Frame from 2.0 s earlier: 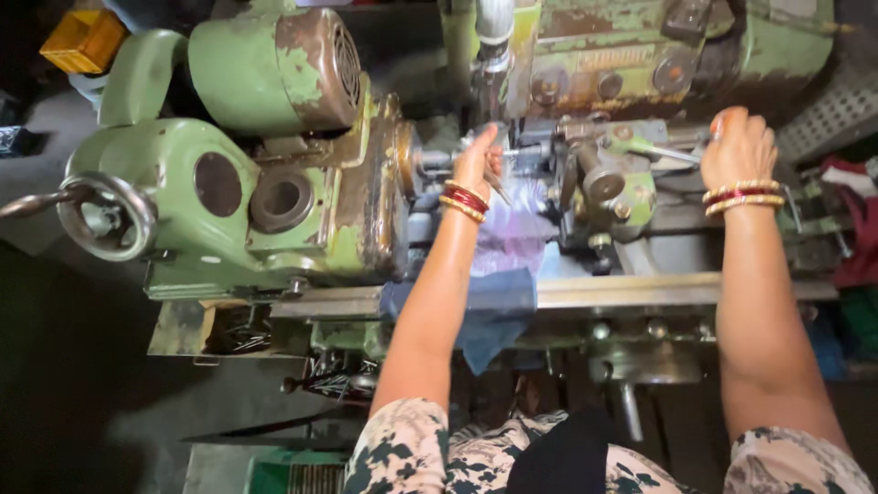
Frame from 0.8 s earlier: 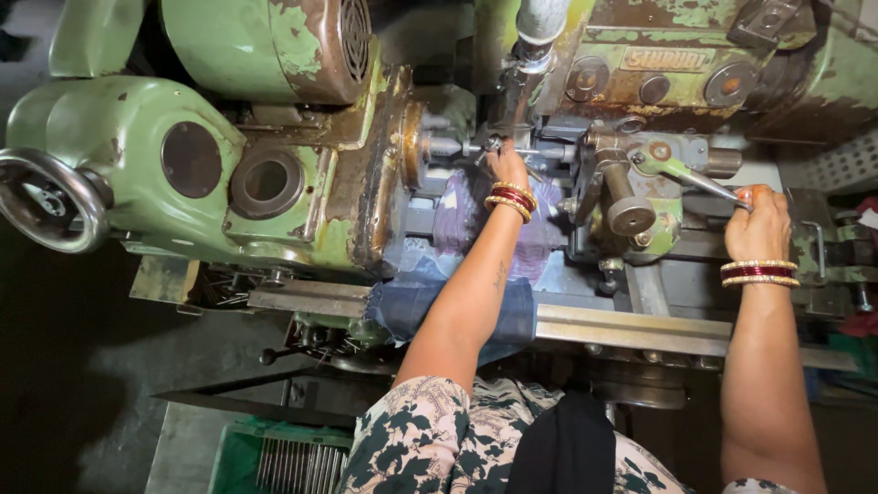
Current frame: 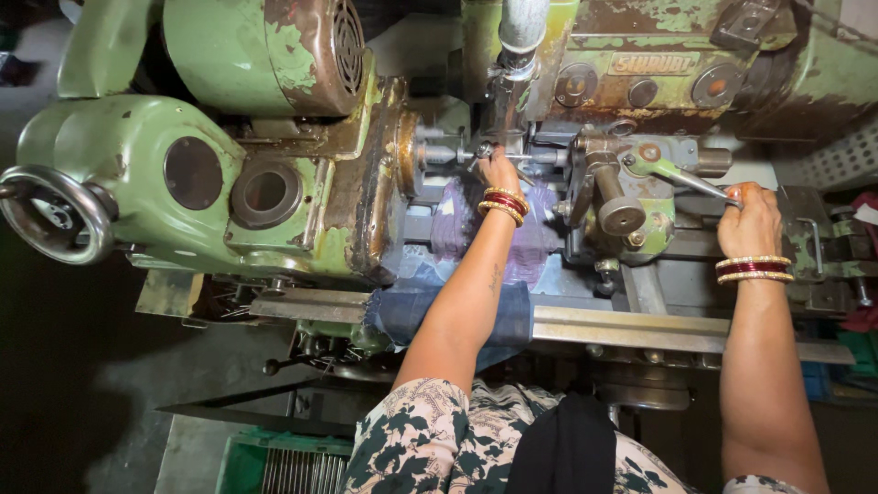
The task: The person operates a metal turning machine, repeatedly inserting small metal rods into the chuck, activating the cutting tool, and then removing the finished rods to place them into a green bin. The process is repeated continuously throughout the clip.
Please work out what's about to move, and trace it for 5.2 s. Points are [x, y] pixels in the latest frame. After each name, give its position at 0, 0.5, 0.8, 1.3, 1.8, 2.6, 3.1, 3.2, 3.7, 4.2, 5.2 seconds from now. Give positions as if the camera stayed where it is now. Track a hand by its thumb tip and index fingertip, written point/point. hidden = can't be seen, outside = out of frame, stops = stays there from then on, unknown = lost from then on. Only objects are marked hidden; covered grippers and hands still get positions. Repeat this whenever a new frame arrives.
tailstock lever with black knob: [690, 180] [676, 189] [681, 174] [670, 181] [693, 182] stops
thin steel rod: [510, 156] [493, 161] [487, 187] [491, 171] [496, 183] [250, 457] outside outside outside outside hidden
thin steel rod: [513, 169] [486, 176] [489, 164] [495, 154] [498, 154] hidden hidden hidden hidden hidden hidden
small steel driving dog clamp: [461, 156] [462, 154] hidden hidden hidden [295, 374] [369, 448] [364, 457] [349, 460] [517, 376] [505, 382]
small steel driving dog clamp: [484, 151] [468, 154] [459, 155] [459, 154] [461, 153] hidden hidden hidden hidden hidden hidden
left hand: [496, 147]/[496, 145] [469, 139]/[478, 148] [470, 147]/[482, 161] [464, 140]/[478, 146] [475, 141]/[484, 157] [301, 365]/[291, 364] [374, 456]/[354, 441] [367, 462]/[348, 446] [361, 454]/[351, 438] [291, 461]/[290, 450] [280, 483]/[273, 466]
right hand: [735, 199]/[732, 196] [714, 213]/[715, 208] [728, 195]/[727, 190] [710, 207]/[716, 205] [856, 265]/[859, 252] [539, 400]/[535, 397] [397, 432]/[390, 437] [389, 439]/[384, 449] [367, 457]/[375, 456] [539, 391]/[542, 389] [519, 388]/[523, 385]

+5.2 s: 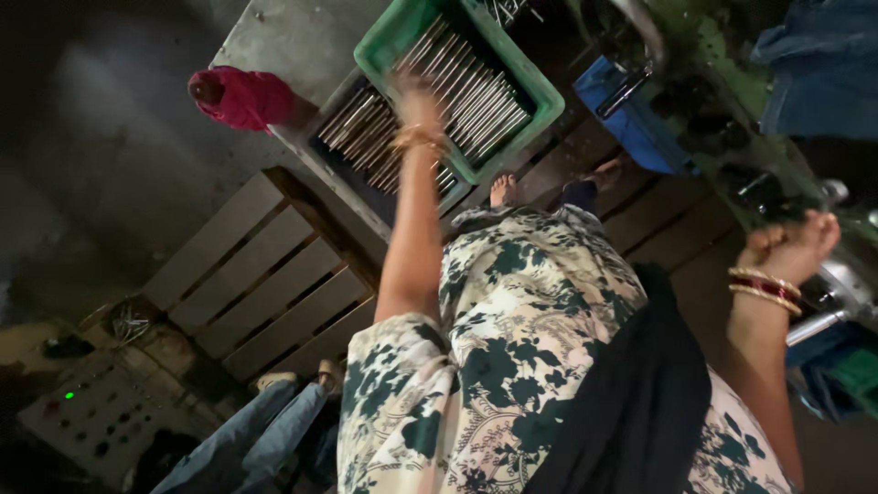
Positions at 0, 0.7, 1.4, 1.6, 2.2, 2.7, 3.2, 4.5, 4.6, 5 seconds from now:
thin steel rod: [409, 82] [770, 140] outside outside outside [618, 178] [671, 147] outside outside outside
small steel driving dog clamp: [831, 195] [812, 186] outside outside outside [608, 168] [657, 136] outside outside outside
left hand: [456, 118]/[449, 95] [673, 99]/[694, 58] [700, 145]/[712, 128] [714, 161]/[723, 128] [753, 181]/[714, 172] [563, 125]/[537, 131] [590, 111]/[560, 121] outside outside outside
right hand: [829, 212]/[826, 212] [738, 175]/[732, 183] [704, 153]/[695, 157] [706, 153]/[692, 153] [736, 196]/[717, 203] [789, 283]/[782, 285] [758, 236]/[747, 239] outside outside outside

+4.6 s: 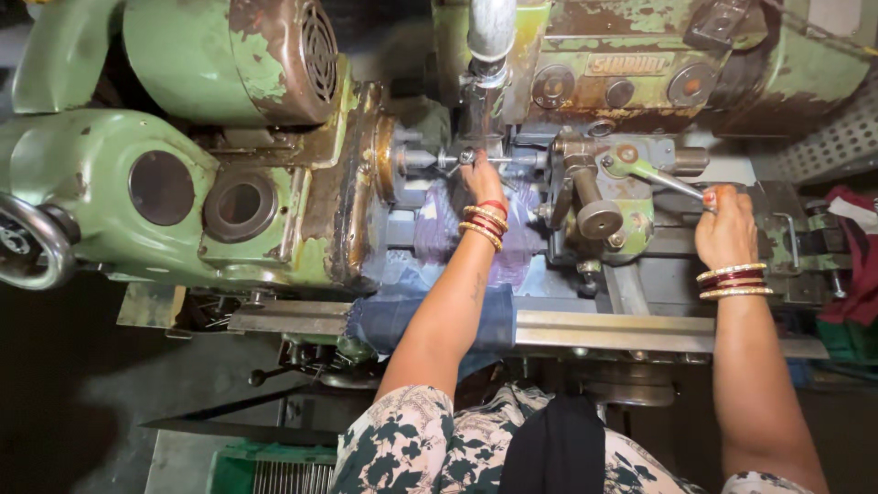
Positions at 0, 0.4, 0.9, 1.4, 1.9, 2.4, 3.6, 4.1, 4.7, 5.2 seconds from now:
tailstock lever with black knob: [669, 181] [667, 181] [667, 182] [668, 181] [656, 185] [657, 182] [690, 196] [690, 196] hidden hidden
thin steel rod: [487, 161] [487, 161] [487, 161] [487, 161] [481, 166] [472, 191] hidden [273, 297] [327, 466] [327, 461]
thin steel rod: [481, 173] [494, 175] [492, 177] [490, 176] [466, 177] [463, 171] [475, 168] [475, 168] hidden hidden
small steel driving dog clamp: [466, 158] [464, 155] [463, 157] [464, 159] [440, 163] [431, 166] [442, 171] [442, 171] hidden hidden
small steel driving dog clamp: [442, 162] [442, 162] [442, 162] [442, 162] hidden hidden hidden [258, 297] [351, 453] [347, 456]
left hand: [480, 150]/[477, 148] [481, 148]/[483, 145] [481, 148]/[481, 146] [481, 147]/[482, 146] [460, 142]/[462, 149] [445, 150]/[458, 162] [509, 188]/[495, 183] [294, 294]/[270, 285] [367, 444]/[351, 430] [361, 442]/[344, 429]
right hand: [711, 204]/[713, 194] [711, 200]/[711, 194] [710, 199]/[710, 194] [710, 201]/[711, 195] [696, 216]/[699, 210] [705, 202]/[703, 196] [817, 332]/[824, 320] [650, 401]/[653, 396] [385, 413]/[382, 424] [380, 424]/[381, 432]

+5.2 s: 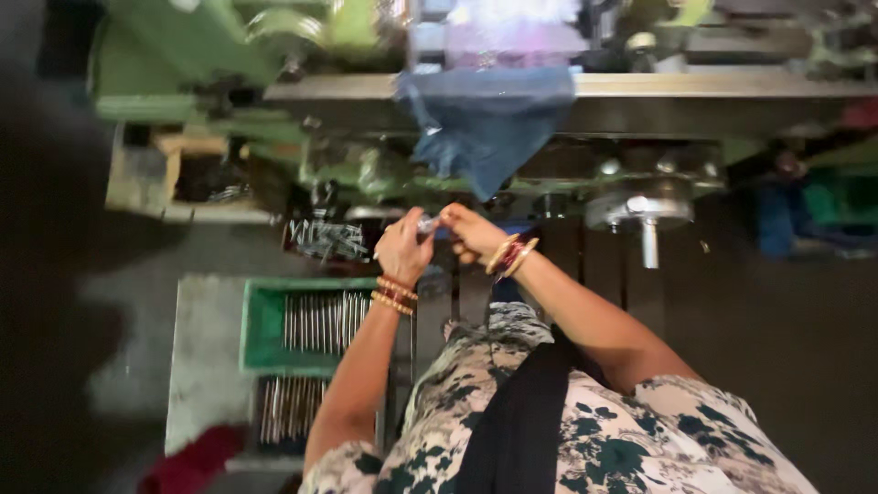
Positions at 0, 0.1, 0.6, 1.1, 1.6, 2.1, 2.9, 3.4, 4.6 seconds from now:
thin steel rod: [409, 228] [409, 225] [399, 241] [418, 264] [336, 308] hidden hidden hidden hidden
thin steel rod: hidden hidden hidden hidden hidden [323, 367] [320, 297] [422, 258] [438, 200]
small steel driving dog clamp: [427, 224] [422, 221] [444, 246] [461, 192] [564, 206] [559, 192] [485, 213] [418, 232] [490, 207]
left hand: [433, 224]/[417, 208] [433, 220]/[416, 207] [436, 240]/[433, 223] [428, 272]/[414, 260] [338, 307]/[341, 301] [328, 367]/[330, 364] [334, 301]/[326, 292] [427, 242]/[420, 224] [489, 200]/[485, 197]
right hand: [446, 214]/[447, 223] [444, 212]/[445, 220] [448, 235]/[449, 248] [475, 201]/[477, 202] [585, 210]/[586, 213] [585, 196]/[582, 202] [507, 216]/[508, 224] [443, 234]/[443, 247] [515, 175]/[513, 183]

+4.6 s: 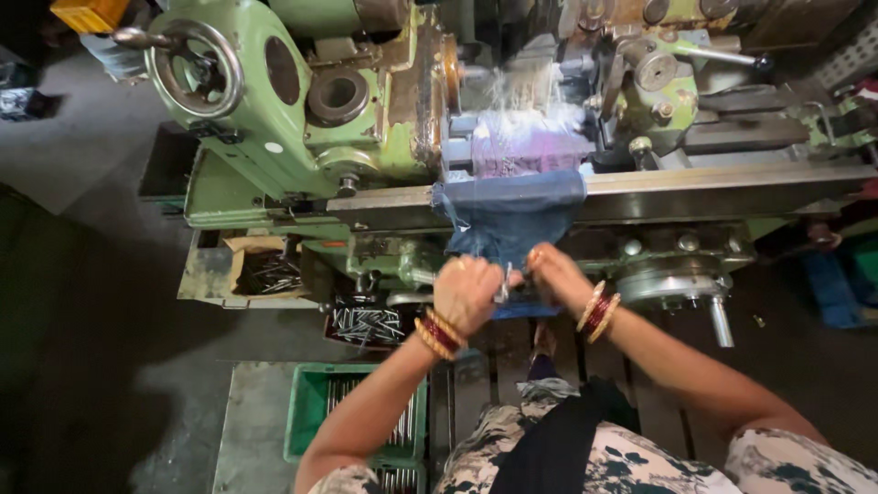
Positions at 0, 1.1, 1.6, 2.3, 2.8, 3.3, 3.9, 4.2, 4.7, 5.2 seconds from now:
tailstock lever with black knob: [716, 55] [716, 55] [691, 78] [687, 82] [687, 82] [684, 91] [682, 86] [679, 87] [686, 72] [696, 84]
thin steel rod: hidden [534, 76] [534, 76] [534, 76] [534, 76] [534, 76] [520, 114] [521, 111] [522, 104] [489, 166]
thin steel rod: [460, 280] [515, 64] [522, 89] [529, 112] [530, 115] [532, 115] [511, 118] [514, 116] [512, 108] [518, 92]
small steel driving dog clamp: [503, 284] [507, 53] [505, 78] [503, 100] [505, 103] [507, 102] [484, 115] [482, 113] [478, 112] [488, 100]
left hand: [504, 277]/[500, 276] [537, 46]/[527, 71] [524, 105]/[528, 114] [515, 94]/[515, 98] [516, 96]/[517, 99] [517, 92]/[521, 103] [491, 104]/[500, 116] [486, 102]/[496, 109] [482, 102]/[493, 107] [550, 116]/[534, 109]
right hand: [528, 255]/[527, 262] [706, 12]/[702, 7] [731, 79]/[728, 71] [726, 89]/[725, 82] [724, 91]/[725, 83] [721, 92]/[718, 87] [722, 95]/[720, 93] [719, 91]/[716, 93] [740, 83]/[736, 69] [801, 237]/[814, 238]

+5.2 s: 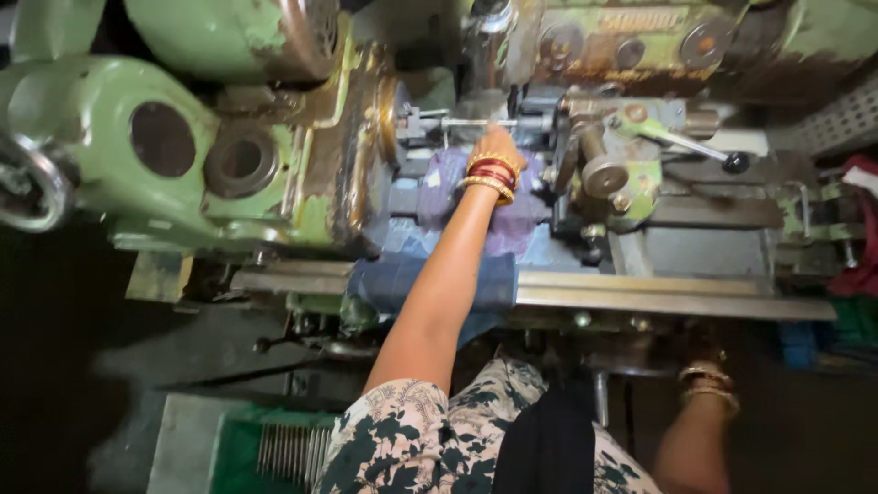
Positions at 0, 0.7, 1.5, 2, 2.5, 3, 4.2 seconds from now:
thin steel rod: [419, 243] outside outside hidden hidden hidden hidden
thin steel rod: hidden hidden hidden hidden outside [320, 408] [348, 426]
small steel driving dog clamp: hidden [342, 391] [346, 410] [439, 381] [416, 382] [362, 407] [389, 440]
left hand: [515, 155]/[498, 143] [352, 385]/[333, 376] [371, 411]/[361, 399] [281, 437]/[284, 425] outside [329, 417]/[328, 405] [408, 421]/[387, 427]
right hand: [774, 326]/[788, 326] [402, 362]/[400, 370] [408, 368]/[409, 370] [511, 346]/[516, 345] [500, 348]/[498, 349] [412, 387]/[417, 390] [414, 393]/[427, 431]

